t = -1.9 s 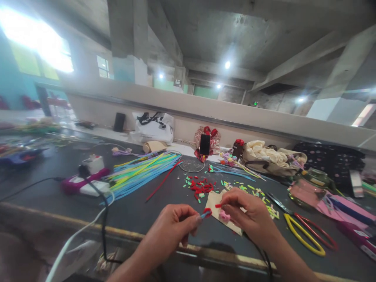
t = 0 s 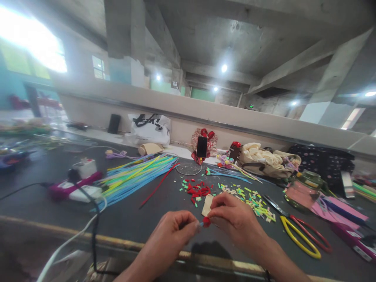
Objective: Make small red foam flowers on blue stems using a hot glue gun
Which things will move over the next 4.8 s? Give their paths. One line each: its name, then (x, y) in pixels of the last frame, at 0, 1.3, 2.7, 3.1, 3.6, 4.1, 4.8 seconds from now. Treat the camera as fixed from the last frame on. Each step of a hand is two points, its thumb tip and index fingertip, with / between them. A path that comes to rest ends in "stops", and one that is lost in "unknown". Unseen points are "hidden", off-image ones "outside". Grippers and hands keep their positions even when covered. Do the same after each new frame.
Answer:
blue stem with red foam flower: (204, 223) (205, 226) (209, 226) (209, 226) (207, 228) (210, 242) (205, 238)
left hand: (201, 223)/(198, 239) (203, 231)/(201, 243) (206, 232)/(205, 243) (205, 234)/(205, 247) (206, 233)/(203, 245) (205, 241)/(204, 255) (204, 239)/(203, 250)
right hand: (212, 217)/(207, 223) (215, 218)/(206, 214) (208, 233)/(204, 218) (209, 232)/(206, 226) (212, 235)/(208, 214) (214, 238)/(209, 235) (209, 240)/(203, 242)

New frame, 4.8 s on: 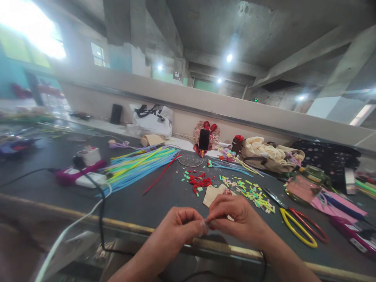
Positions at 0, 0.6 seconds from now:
right hand: (210, 226)/(204, 227) (219, 207)/(206, 205)

